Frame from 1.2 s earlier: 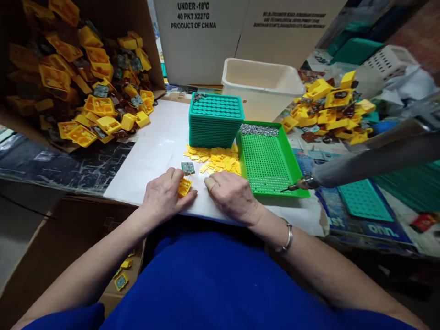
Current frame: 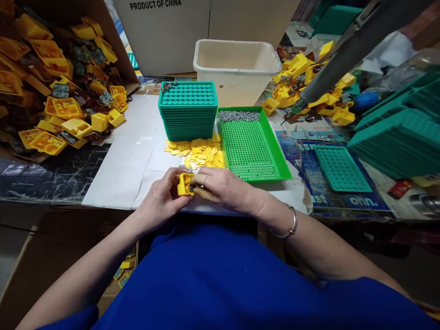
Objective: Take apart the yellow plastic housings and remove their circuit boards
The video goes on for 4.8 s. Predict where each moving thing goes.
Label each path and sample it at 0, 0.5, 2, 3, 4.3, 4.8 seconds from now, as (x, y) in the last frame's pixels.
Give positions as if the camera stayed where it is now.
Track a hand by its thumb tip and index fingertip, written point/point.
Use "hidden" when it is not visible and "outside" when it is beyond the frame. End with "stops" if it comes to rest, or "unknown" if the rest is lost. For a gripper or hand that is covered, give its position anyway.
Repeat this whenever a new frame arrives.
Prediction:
yellow plastic housing: (185, 185) (182, 184) (176, 181) (184, 184) (188, 184) (191, 183)
small green circuit board: (182, 171) (189, 170) hidden (186, 187) (188, 185) (190, 180)
left hand: (192, 196)/(187, 178) (196, 192)/(184, 178) (187, 181)/(181, 172) (187, 185)/(193, 172) (189, 190)/(195, 170) (194, 185)/(199, 170)
right hand: (192, 189)/(191, 188) (192, 189)/(188, 192) (199, 183)/(190, 176) (193, 188)/(183, 181) (188, 181)/(181, 179) (190, 178)/(194, 178)

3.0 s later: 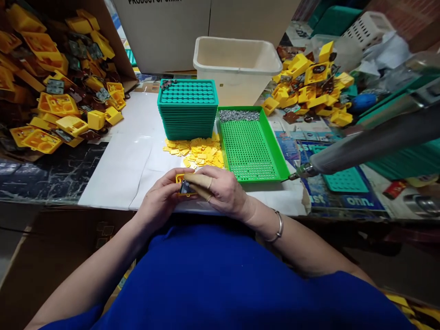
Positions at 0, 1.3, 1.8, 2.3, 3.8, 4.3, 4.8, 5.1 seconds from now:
yellow plastic housing: (184, 184) (188, 184) (191, 183) (210, 184) (220, 184) stops
grey electric screwdriver: (378, 142) (378, 142) (378, 142) outside (407, 77) (425, 58) hidden hidden
small green circuit board: (186, 187) (187, 185) (190, 180) (209, 183) (219, 184) stops
left hand: (187, 185)/(192, 172) (189, 190)/(195, 170) (193, 185)/(198, 171) (211, 182)/(216, 173) (221, 184)/(224, 172) (221, 183)/(226, 171) (221, 183)/(225, 175) (223, 184)/(223, 174)
right hand: (192, 188)/(182, 181) (187, 181)/(181, 179) (189, 179)/(194, 178) (372, 115)/(359, 104) (268, 141)/(236, 154) unknown

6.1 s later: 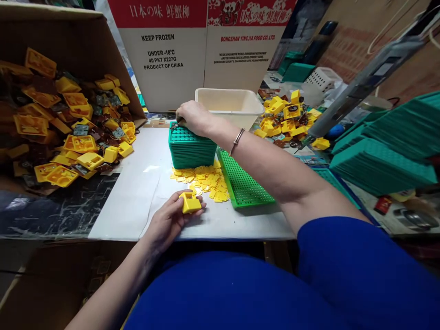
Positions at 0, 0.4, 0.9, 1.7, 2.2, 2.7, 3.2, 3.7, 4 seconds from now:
yellow plastic housing: (190, 203) (187, 204) (195, 206) (190, 211) (184, 205) (188, 213) (176, 215) (190, 215) (197, 210)
left hand: (188, 196)/(192, 193) (193, 212)/(185, 193) (206, 216)/(194, 193) (192, 205)/(190, 200) (195, 211)/(186, 194) (188, 212)/(188, 202) (178, 210)/(179, 205) (193, 208)/(193, 203) (202, 204)/(200, 198)
right hand: (181, 123)/(178, 125) (181, 161)/(178, 161) (196, 203)/(197, 203) (180, 125)/(177, 124) (186, 202)/(188, 204) (186, 199)/(194, 196) (190, 189)/(189, 192) (200, 193)/(198, 187) (214, 204)/(211, 202)

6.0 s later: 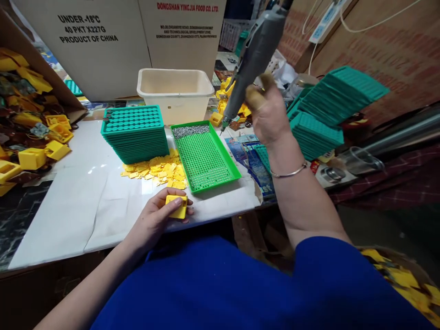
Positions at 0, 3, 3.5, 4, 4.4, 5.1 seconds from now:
yellow plastic housing: (177, 206) outside hidden hidden hidden hidden
yellow plastic housing: hidden hidden outside (100, 209) (101, 224) (128, 235)
grey electric screwdriver: (254, 60) hidden hidden (172, 139) stops
small green circuit board: hidden hidden outside (81, 203) (98, 203) (134, 208)
small round black buzzer: hidden hidden hidden (82, 185) (98, 185) (156, 218)
left hand: (184, 199)/(183, 197) (40, 258)/(60, 247) (14, 189)/(17, 170) (97, 230)/(109, 213) (102, 243)/(101, 229) (123, 251)/(129, 229)

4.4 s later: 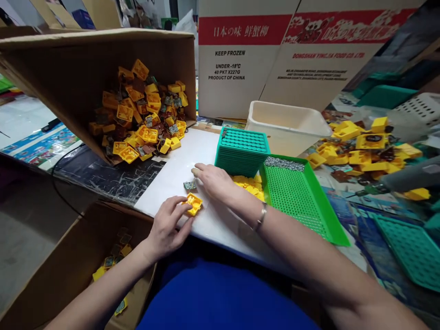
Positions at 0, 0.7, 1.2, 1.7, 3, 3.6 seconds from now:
yellow plastic housing: (193, 204) (208, 225) (213, 218) (235, 216) (236, 218) (238, 208)
small green circuit board: (190, 186) (216, 206) (219, 199) (237, 202) hidden (238, 233)
small round black buzzer: (195, 173) (229, 224) (229, 221) (242, 217) hidden (243, 212)
left hand: (188, 219)/(194, 208) (201, 236)/(210, 221) (214, 230)/(211, 212) (243, 230)/(232, 209) (249, 228)/(243, 211) (247, 214)/(238, 199)
right hand: (202, 177)/(194, 179) (230, 219)/(229, 221) (231, 221)/(231, 225) (245, 221)/(240, 218) (266, 232)/(256, 220) (250, 242)/(238, 222)

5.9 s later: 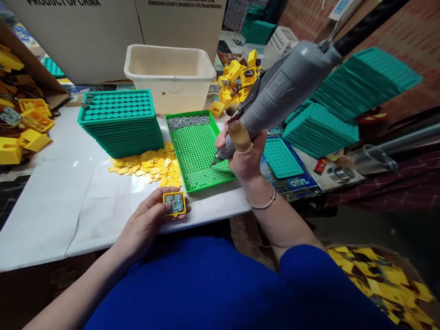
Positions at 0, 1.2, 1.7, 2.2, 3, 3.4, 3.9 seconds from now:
yellow plastic housing: (174, 204) (174, 205) (174, 206) (125, 206) (119, 206) (123, 205) (129, 203)
left hand: (174, 203)/(178, 191) (174, 205)/(179, 192) (176, 204)/(177, 192) (126, 199)/(134, 192) (121, 207)/(119, 193) (140, 211)/(124, 189) (138, 208)/(133, 191)

